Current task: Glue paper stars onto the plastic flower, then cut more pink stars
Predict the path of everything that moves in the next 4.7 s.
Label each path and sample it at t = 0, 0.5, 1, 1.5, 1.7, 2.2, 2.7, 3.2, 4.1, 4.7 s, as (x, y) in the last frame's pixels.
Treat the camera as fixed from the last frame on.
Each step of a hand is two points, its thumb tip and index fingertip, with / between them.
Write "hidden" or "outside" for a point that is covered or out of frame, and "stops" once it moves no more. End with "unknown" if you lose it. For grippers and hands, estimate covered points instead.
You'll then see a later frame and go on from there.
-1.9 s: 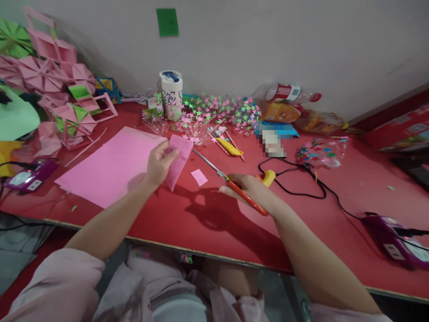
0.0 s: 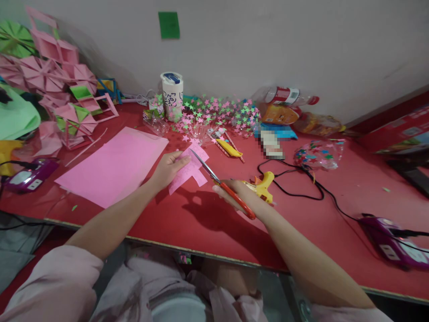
red-handled scissors: (221, 183) (221, 183) (223, 180) (242, 166) (229, 174) (226, 181) stops
small pink paper strip: (188, 165) (189, 169) (189, 174) (205, 172) (188, 149) (180, 144) (188, 150) (190, 154) (191, 157) (192, 160)
left hand: (192, 157)/(191, 163) (194, 160)/(190, 167) (197, 163)/(192, 171) (207, 175)/(204, 180) (190, 152)/(186, 159) (181, 146)/(178, 154) (188, 152)/(186, 161) (191, 155)/(187, 163) (194, 158)/(188, 168) (194, 162)/(189, 169)
right hand: (209, 189)/(225, 198) (209, 187)/(226, 196) (211, 184)/(227, 193) (223, 171)/(234, 183) (217, 180)/(229, 184) (214, 182)/(232, 191) (212, 183)/(229, 193) stops

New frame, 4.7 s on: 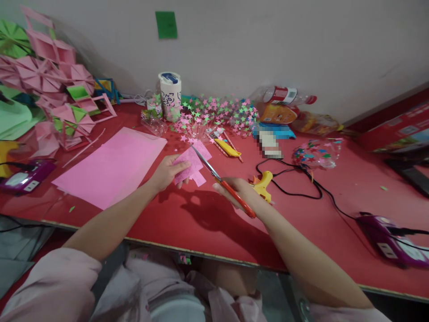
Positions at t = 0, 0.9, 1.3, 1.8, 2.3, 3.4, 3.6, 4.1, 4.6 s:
red-handled scissors: (222, 182) (227, 174) (222, 179) (221, 181) stops
small pink paper strip: (190, 160) (205, 178) (178, 143) (184, 147) (186, 149) (188, 151) stops
left hand: (192, 162)/(187, 169) (207, 185)/(205, 184) (180, 147)/(176, 150) (185, 149)/(180, 153) (188, 152)/(183, 154) (188, 155)/(185, 160) (189, 154)/(186, 160) (192, 156)/(187, 161) (190, 158)/(185, 162)
right hand: (210, 185)/(227, 194) (216, 180)/(231, 187) (210, 185)/(228, 189) (210, 185)/(228, 192) (210, 184)/(230, 194) (208, 186)/(220, 198) (205, 186)/(219, 199) (205, 186)/(220, 198) (207, 188)/(223, 197)

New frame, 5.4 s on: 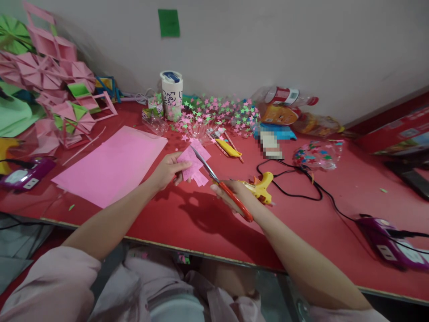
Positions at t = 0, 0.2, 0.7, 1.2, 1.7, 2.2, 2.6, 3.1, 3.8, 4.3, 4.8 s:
red-handled scissors: (219, 182) (220, 183) (234, 170) (220, 183) stops
small pink paper strip: (192, 159) (191, 164) (208, 175) (184, 144) (188, 146) (188, 146) (187, 147) (189, 148) (190, 154) (191, 155) (194, 159)
left hand: (195, 162)/(188, 166) (196, 163)/(190, 166) (208, 183)/(204, 185) (186, 150)/(182, 156) (188, 154)/(185, 158) (189, 153)/(186, 158) (191, 153)/(187, 158) (193, 155)/(188, 160) (196, 161)/(189, 163) (197, 163)/(190, 167) (198, 166)/(192, 170)
right hand: (208, 186)/(221, 198) (208, 186)/(223, 197) (219, 177)/(226, 186) (208, 187)/(225, 194) (207, 188)/(224, 195) (206, 189)/(221, 198) (206, 187)/(219, 200) (206, 187)/(220, 199) (206, 188)/(222, 199) stops

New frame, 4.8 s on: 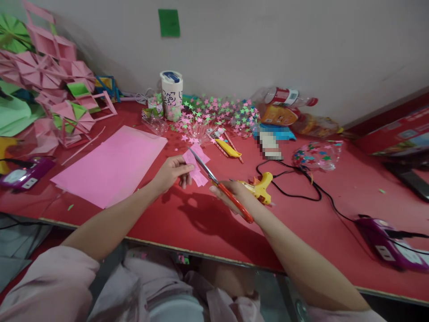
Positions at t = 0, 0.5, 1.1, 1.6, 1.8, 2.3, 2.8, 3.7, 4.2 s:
red-handled scissors: (219, 184) (224, 175) (231, 164) (233, 169) (228, 175) (217, 184) stops
small pink paper strip: (194, 159) (202, 190) (210, 178) (211, 179) (197, 158) (191, 153) (189, 155) stops
left hand: (198, 166)/(192, 170) (199, 197)/(198, 199) (208, 183)/(207, 184) (213, 182)/(206, 187) (198, 159)/(195, 165) (192, 155)/(189, 161) (192, 155)/(190, 164) stops
right hand: (207, 186)/(223, 198) (211, 185)/(215, 187) (221, 176)/(224, 178) (219, 176)/(226, 182) (215, 180)/(225, 187) (205, 189)/(223, 197) (205, 191)/(221, 200) (206, 189)/(216, 202) (205, 189)/(216, 202)

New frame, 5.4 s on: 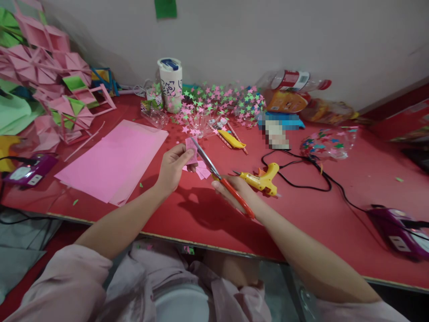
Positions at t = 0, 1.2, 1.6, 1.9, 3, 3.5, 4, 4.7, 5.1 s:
small pink paper strip: (191, 150) (190, 152) (194, 153) (198, 153) (198, 152) (198, 151) (192, 150) (184, 143) (183, 143)
left hand: (195, 148)/(192, 158) (188, 145)/(185, 148) (190, 147)/(188, 151) (192, 148)/(191, 154) (193, 148)/(193, 155) (193, 148)/(192, 156) (189, 146)/(186, 154) (188, 144)/(186, 149) (185, 145)/(186, 149)

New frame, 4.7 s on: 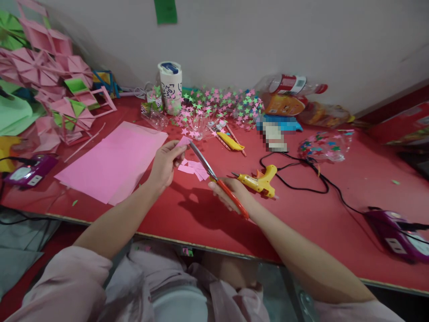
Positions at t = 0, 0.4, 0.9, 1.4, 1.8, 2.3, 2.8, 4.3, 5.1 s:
left hand: (187, 145)/(185, 151) (184, 147)/(185, 150) (185, 148)/(186, 149) (184, 147)/(185, 149) (184, 148)/(182, 151) (184, 148)/(182, 151) (183, 148)/(183, 151) (194, 146)/(189, 158) (191, 145)/(188, 156)

